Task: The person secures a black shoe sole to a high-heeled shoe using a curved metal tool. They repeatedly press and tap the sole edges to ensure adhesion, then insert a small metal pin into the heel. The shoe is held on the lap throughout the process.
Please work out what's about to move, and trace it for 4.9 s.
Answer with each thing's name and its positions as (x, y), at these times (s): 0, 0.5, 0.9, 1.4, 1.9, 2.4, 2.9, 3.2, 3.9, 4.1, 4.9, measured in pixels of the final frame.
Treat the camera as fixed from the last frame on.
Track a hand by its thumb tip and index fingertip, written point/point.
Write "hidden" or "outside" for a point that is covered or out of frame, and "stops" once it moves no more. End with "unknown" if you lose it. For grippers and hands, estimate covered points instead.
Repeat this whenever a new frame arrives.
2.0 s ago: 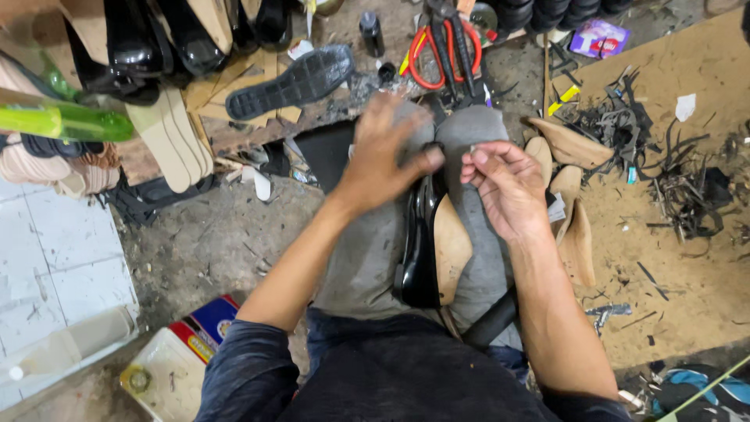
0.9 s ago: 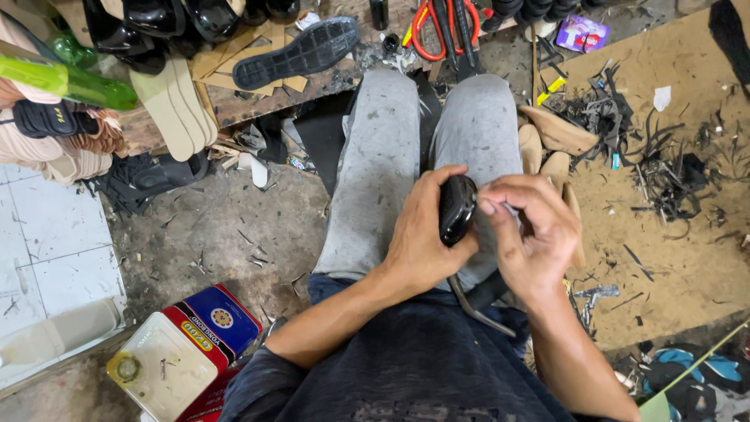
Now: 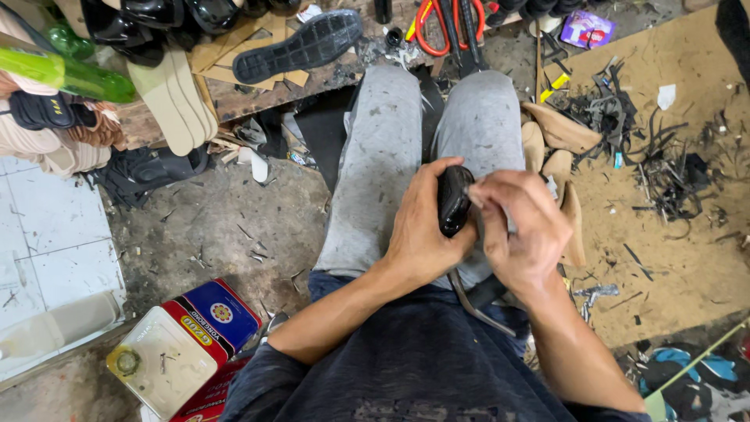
glossy black shoe on wooden last: (455, 202) (453, 199) (452, 200) (438, 209) (433, 209) (428, 205) (422, 204) (426, 204) (434, 206) (434, 206) (441, 207)
small metal pin: (469, 191) (465, 192) (465, 187) (458, 194) (451, 193) (446, 188) (439, 194) (444, 189) (467, 197) (452, 195) (469, 218)
left hand: (466, 220)/(453, 157) (465, 219)/(451, 157) (464, 220)/(451, 159) (454, 233)/(446, 169) (449, 229)/(440, 168) (445, 226)/(433, 165) (442, 225)/(432, 164) (445, 225)/(434, 165) (451, 226)/(439, 166) (451, 225)/(439, 165) (459, 227)/(445, 165)
right hand: (482, 192)/(482, 187) (476, 195)/(477, 188) (478, 196)/(474, 185) (465, 194)/(470, 192) (460, 191)/(463, 190) (456, 192)/(456, 189) (450, 192)/(453, 191) (450, 192)/(452, 185) (470, 200)/(474, 195) (461, 198)/(462, 191) (473, 224)/(476, 217)

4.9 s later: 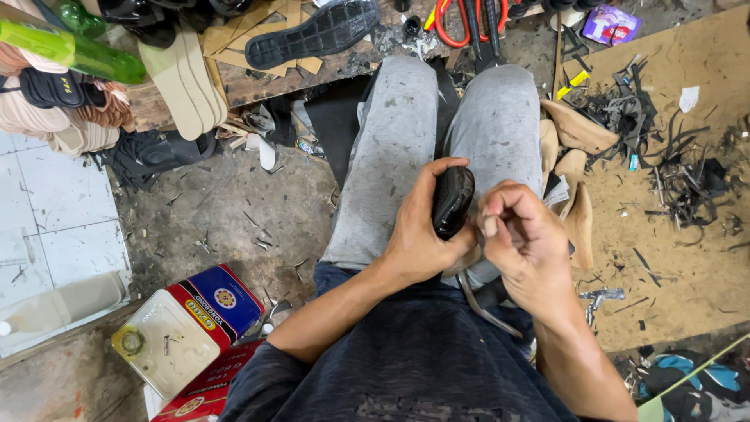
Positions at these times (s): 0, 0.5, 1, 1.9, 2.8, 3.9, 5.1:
glossy black shoe on wooden last: (452, 203) (452, 204) (451, 205) (461, 210) (463, 206) (476, 204) (463, 195)
small metal pin: (483, 216) (474, 199) (483, 229) (541, 228) (475, 205) (487, 201) (471, 199)
left hand: (471, 225)/(460, 159) (473, 224)/(459, 161) (469, 224)/(457, 162) (474, 230)/(467, 166) (477, 225)/(468, 163) (492, 218)/(480, 160) (479, 210)/(466, 157)
right hand: (487, 223)/(490, 216) (484, 204)/(487, 192) (487, 229)/(489, 224) (547, 230)/(542, 232) (489, 213)/(489, 195) (492, 214)/(499, 199) (478, 212)/(482, 195)

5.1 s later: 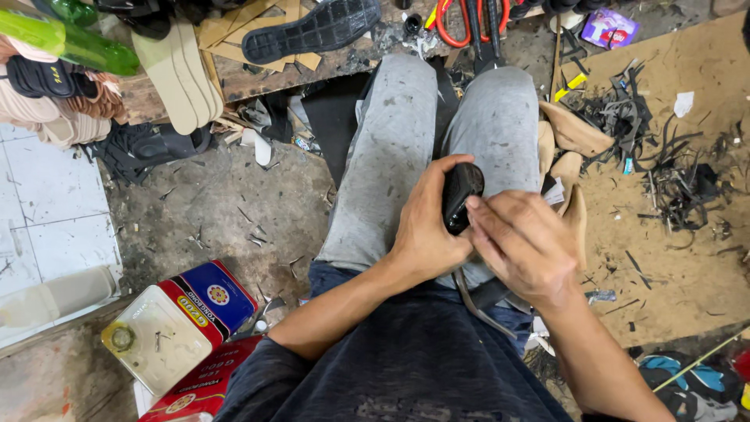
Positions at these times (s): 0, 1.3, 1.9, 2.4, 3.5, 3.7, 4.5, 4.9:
glossy black shoe on wooden last: (461, 197) (457, 191) (432, 174) (392, 121) (393, 131) stops
small metal pin: (469, 202) (472, 174) (529, 168) (528, 170) (482, 175) (481, 175) (452, 164) (463, 170)
left hand: (476, 213)/(464, 159) (475, 221)/(459, 142) (398, 113)/(438, 117) (340, 91)/(301, 88) (348, 115)/(295, 98) (350, 116)/(294, 100) (370, 125)/(312, 119) (356, 122)/(304, 111)
right hand: (476, 215)/(480, 198) (472, 189)/(481, 178) (530, 176)/(543, 167) (528, 172)/(536, 172) (487, 186)/(494, 176) (486, 187)/(494, 177) (461, 175)/(470, 169) (471, 179)/(481, 174)

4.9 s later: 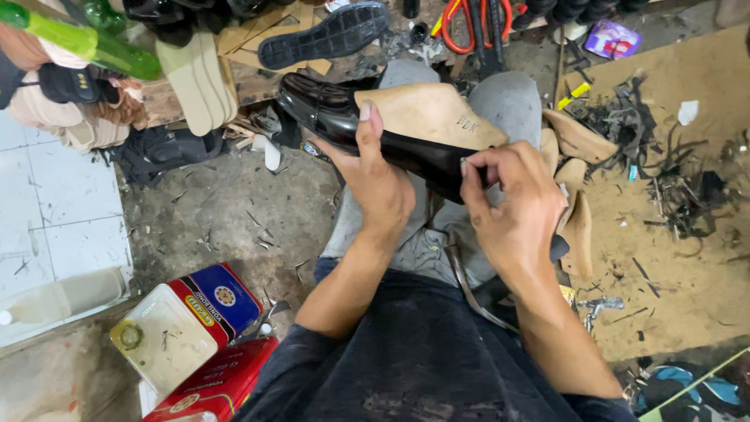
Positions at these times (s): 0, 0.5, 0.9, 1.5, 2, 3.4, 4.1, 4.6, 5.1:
glossy black shoe on wooden last: (401, 129) (417, 147) (408, 145) (377, 136) (377, 136) (376, 138) (375, 147) (392, 151) (404, 149)
small metal pin: (464, 161) (505, 181) (491, 189) (489, 209) (456, 184) (442, 188) (494, 211) (467, 211) hidden
left hand: (362, 116)/(314, 108) (346, 96)/(384, 84) (352, 103)/(369, 86) (330, 112)/(304, 100) (344, 115)/(304, 104) (347, 117)/(303, 111) (335, 101)/(384, 84) (363, 98)/(435, 102) (368, 96)/(449, 102)
right hand: (472, 169)/(481, 163) (513, 187)/(510, 185) (489, 192)/(497, 192) (482, 218)/(492, 213) (455, 191)/(462, 180) (442, 196)/(446, 188) (497, 213)/(499, 215) (469, 217)/(473, 212) (688, 222)/(681, 212)

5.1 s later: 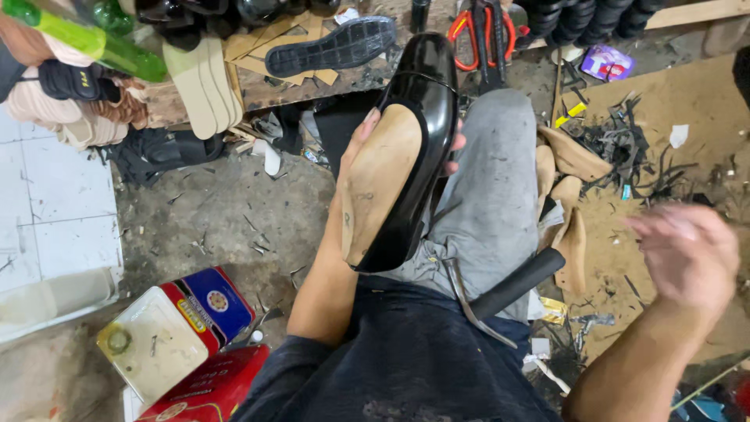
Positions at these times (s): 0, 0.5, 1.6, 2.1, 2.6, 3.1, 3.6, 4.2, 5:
glossy black shoe on wooden last: (402, 158) (408, 131) (383, 56) outside outside stops
left hand: (368, 104)/(448, 114) (367, 92)/(403, 84) (335, 7)/(385, 3) outside outside (447, 101)/(461, 83) (509, 138)/(462, 60) (524, 210)/(544, 202) (460, 104)/(458, 119)
right hand: (677, 241)/(670, 231) (576, 249)/(586, 246) (602, 228)/(614, 227) (562, 224)/(570, 207) (584, 196)/(585, 199) (589, 82)/(555, 68) (482, 146)/(487, 80) (541, 122)/(540, 80) (626, 101)/(545, 64)

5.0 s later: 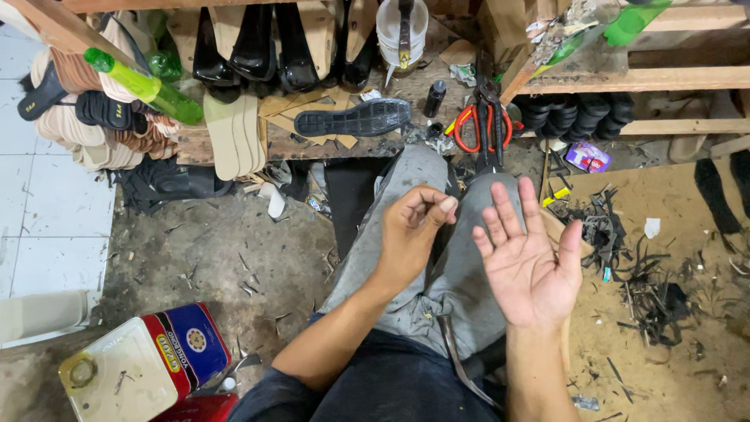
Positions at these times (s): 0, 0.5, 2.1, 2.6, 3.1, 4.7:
left hand: (451, 203)/(449, 214) (464, 206)/(464, 191) unknown
right hand: (581, 221)/(520, 182) (545, 269)/(521, 195) (506, 270)/(519, 243) (505, 272)/(508, 251) (507, 255)/(515, 233) unknown

